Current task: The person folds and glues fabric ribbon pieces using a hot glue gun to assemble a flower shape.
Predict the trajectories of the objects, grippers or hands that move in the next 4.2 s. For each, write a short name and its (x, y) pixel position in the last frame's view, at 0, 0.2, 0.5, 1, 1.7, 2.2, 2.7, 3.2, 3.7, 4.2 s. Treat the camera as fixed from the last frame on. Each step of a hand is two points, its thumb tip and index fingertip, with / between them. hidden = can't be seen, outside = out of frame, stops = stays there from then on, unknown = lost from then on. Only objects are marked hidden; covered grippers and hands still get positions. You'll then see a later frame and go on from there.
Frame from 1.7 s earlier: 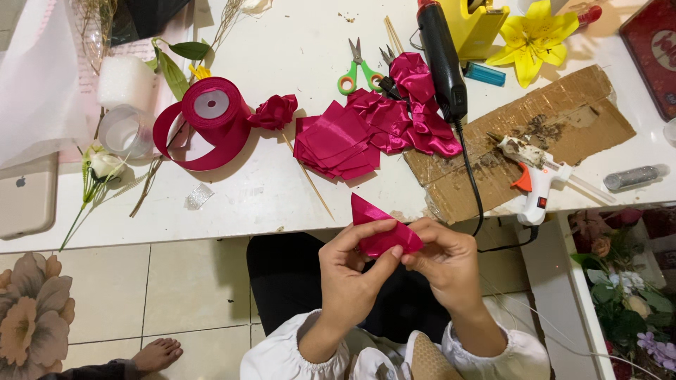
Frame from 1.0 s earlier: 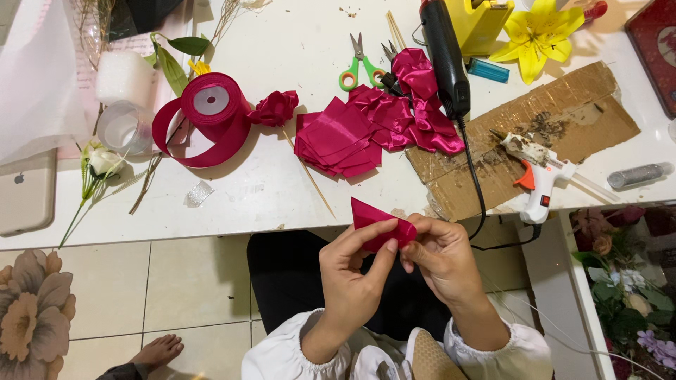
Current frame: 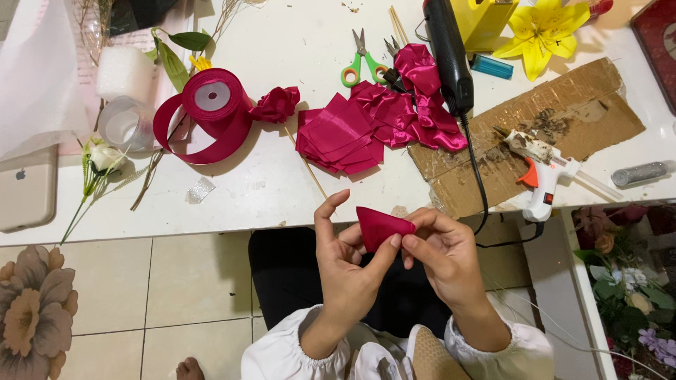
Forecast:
left hand: (397, 237)/(352, 196) (397, 235)/(352, 195) (394, 234)/(352, 195) (390, 234)/(351, 194) (401, 243)/(360, 190) (391, 237)/(352, 189) (402, 248)/(368, 193) (401, 241)/(376, 191) (383, 221)/(372, 202) (383, 222)/(377, 218)
right hand: (404, 239)/(408, 234) (405, 235)/(408, 233) (405, 231)/(403, 233) (416, 222)/(405, 219) (405, 228)/(427, 210) (396, 238)/(432, 228) (413, 215)/(454, 220) (408, 218)/(446, 221) (549, 189)/(572, 195) (551, 167)/(556, 184)

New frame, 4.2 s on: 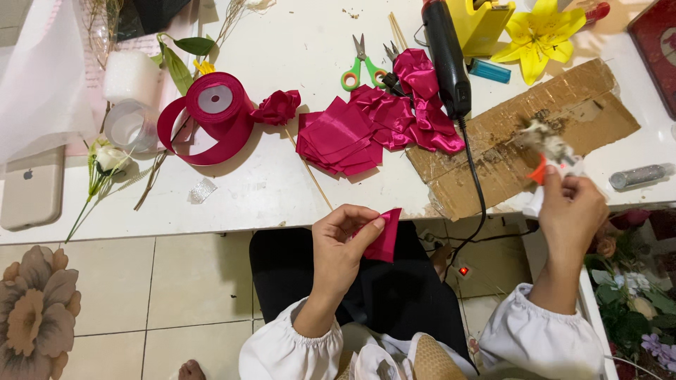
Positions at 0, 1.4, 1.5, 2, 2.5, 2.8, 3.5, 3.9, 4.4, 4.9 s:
white hot glue gun: (552, 156) (458, 249) (459, 250) (464, 249) (568, 176) (538, 160) stops
magenta satin ribbon piece: (381, 234) (377, 235) (377, 236) (378, 235) (376, 230) (382, 231) (390, 247) (381, 231) (387, 224) (389, 224)
left hand: (382, 221)/(377, 217) (374, 223)/(363, 224) (375, 223)/(363, 225) (374, 222)/(362, 224) (369, 221)/(357, 222) (375, 222)/(361, 214) (397, 244)/(391, 202) (397, 242)/(367, 186) (395, 239)/(374, 195) (385, 235)/(373, 199)
right hand: (550, 168)/(556, 185) (458, 264)/(455, 262) (458, 269)/(453, 265) (461, 260)/(462, 262) (550, 201)/(555, 167) (547, 171)/(549, 183) (406, 244)/(406, 230) (401, 251)/(405, 237) (399, 252)/(394, 255) (403, 239)/(401, 243)

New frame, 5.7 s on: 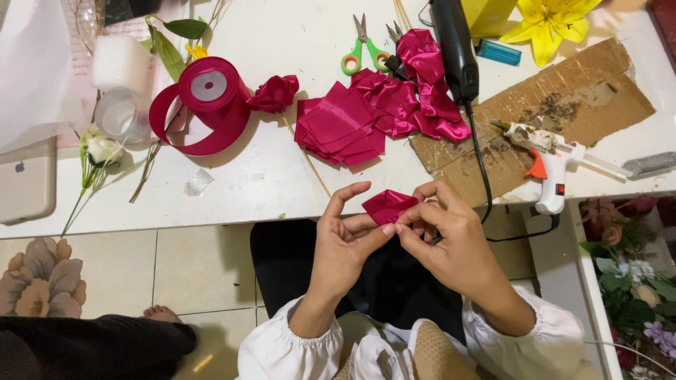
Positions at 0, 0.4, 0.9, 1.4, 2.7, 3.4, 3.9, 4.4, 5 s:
magenta satin ribbon piece: (389, 207) (384, 204) (385, 207) (388, 209) (388, 223) (390, 224) (394, 229) (432, 178) hidden
left hand: (395, 229)/(372, 186) (386, 220)/(363, 191) (382, 219)/(352, 210) (394, 228)/(362, 194) (399, 250)/(379, 207) (383, 227)/(383, 215) (380, 223)/(372, 203) (353, 202)/(355, 190) (361, 207)/(360, 193)
right hand: (400, 225)/(404, 224) (394, 220)/(403, 218) (395, 228)/(412, 203) (404, 229)/(422, 205) (406, 232)/(425, 209) (400, 225)/(407, 219) (443, 215)/(421, 223) (437, 188)/(468, 185) (336, 158)/(327, 150)

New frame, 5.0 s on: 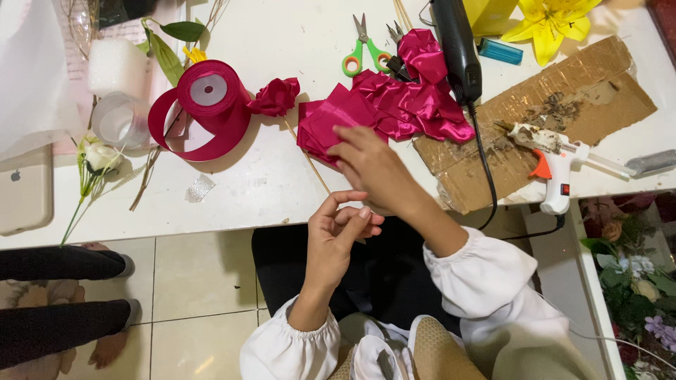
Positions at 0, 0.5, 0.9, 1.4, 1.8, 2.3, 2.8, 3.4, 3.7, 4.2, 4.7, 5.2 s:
white hot glue gun: (557, 153) (557, 153) (557, 153) (557, 153) (557, 153) (557, 153) (556, 153) (608, 155) (538, 246) (486, 258) stops
magenta satin ribbon piece: hidden hidden (352, 135) (349, 130) (365, 200) (414, 235) (402, 231) (374, 229) (374, 232) stops
left hand: (368, 210)/(366, 196) (358, 211)/(357, 198) (360, 211)/(357, 198) (360, 210)/(358, 199) (332, 203)/(325, 189) (407, 231)/(386, 208) (399, 225)/(399, 211) (380, 220)/(374, 210) (379, 220)/(373, 212) (384, 226)/(375, 213) stops
right hand: (341, 161)/(332, 152) (336, 154)/(339, 151) (349, 164)/(348, 145) (349, 154)/(344, 147) (374, 216)/(365, 219) (429, 266)/(409, 262) (548, 172)/(570, 169) (570, 174)/(589, 178) (506, 258)/(497, 236) (478, 268)/(474, 266) (485, 267)/(495, 271) (480, 264)/(488, 269)

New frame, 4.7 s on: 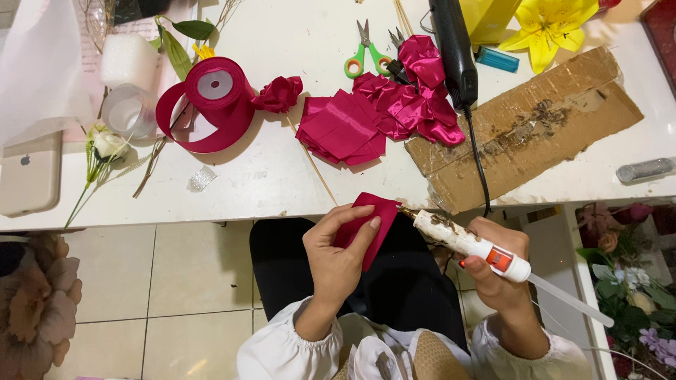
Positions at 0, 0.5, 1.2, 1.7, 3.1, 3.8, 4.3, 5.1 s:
white hot glue gun: (474, 247) (474, 246) (551, 152) stops
magenta satin ribbon piece: (369, 227) (368, 228) (370, 226) (399, 240) (389, 212) (384, 208) (381, 208) (376, 210)
left hand: (376, 219)/(371, 209) (376, 220)/(371, 209) (372, 217)/(368, 204) (406, 238)/(384, 203) (393, 232)/(393, 211) (403, 231)/(388, 206) (402, 229)/(384, 206) (398, 223)/(382, 208)
right hand: (472, 256)/(483, 265) (467, 255)/(477, 264) (555, 158)/(558, 152) (462, 220)/(481, 211) (415, 232)/(417, 228) (413, 228)/(418, 222) (410, 231)/(415, 225) (406, 230)/(411, 221)

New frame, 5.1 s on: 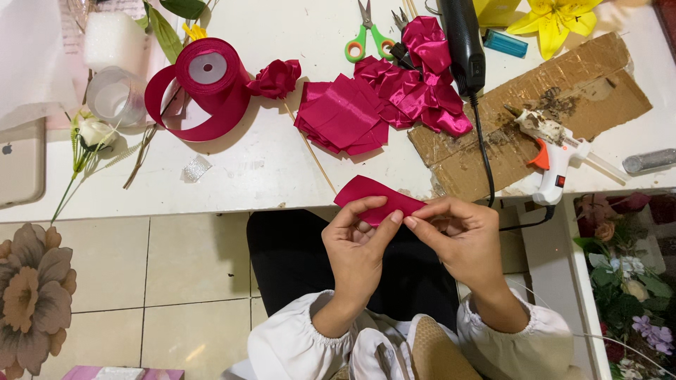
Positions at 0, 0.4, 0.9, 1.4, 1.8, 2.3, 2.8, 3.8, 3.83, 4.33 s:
white hot glue gun: (555, 141) (555, 141) (555, 141) (555, 141) (555, 141) (555, 141) (552, 140) (500, 232) (500, 232) (502, 227)
magenta satin ribbon piece: (378, 202) (376, 199) (373, 200) (375, 205) (399, 228) (402, 216) (400, 213) (387, 211) stops
left hand: (401, 216)/(384, 200) (393, 209)/(377, 196) (392, 209)/(375, 196) (393, 215)/(373, 200) (413, 243)/(403, 202) (381, 233)/(363, 174) (378, 225)/(390, 198) (389, 214)/(385, 204) stops
right hand: (409, 222)/(414, 214) (406, 218)/(427, 193) (401, 217)/(427, 198) (397, 227)/(419, 204) (403, 222)/(423, 191) (428, 216)/(450, 190) (540, 156)/(557, 172) (502, 249)/(501, 254) (501, 246)/(504, 255) (501, 237)/(510, 257)

